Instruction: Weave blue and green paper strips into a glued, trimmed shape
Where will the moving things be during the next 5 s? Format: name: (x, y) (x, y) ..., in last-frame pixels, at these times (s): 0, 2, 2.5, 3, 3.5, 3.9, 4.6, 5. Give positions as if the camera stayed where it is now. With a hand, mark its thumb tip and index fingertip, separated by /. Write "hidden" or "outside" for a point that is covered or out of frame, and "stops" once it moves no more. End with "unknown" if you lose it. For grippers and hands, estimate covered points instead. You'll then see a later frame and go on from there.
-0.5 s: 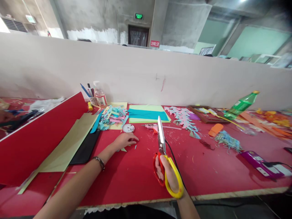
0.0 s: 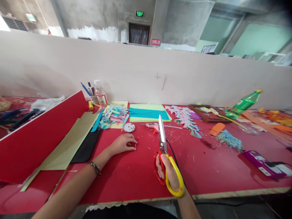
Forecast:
scissors with red and yellow handles: (165, 157) hidden (146, 153) stops
woven blue and green paper shape: (121, 147) (121, 147) (121, 147) (120, 144) (135, 154) (135, 154) (135, 154) (137, 157)
pink hot glue gun: (154, 127) (154, 127) (154, 127) (154, 127) (166, 129) (180, 126) stops
left hand: (136, 149)/(137, 144) (117, 161)/(124, 152) (116, 159)/(118, 143) (117, 147)/(121, 140) (119, 147)/(122, 141) (128, 154)/(127, 144) (130, 155)/(127, 155) (128, 157)/(130, 155)

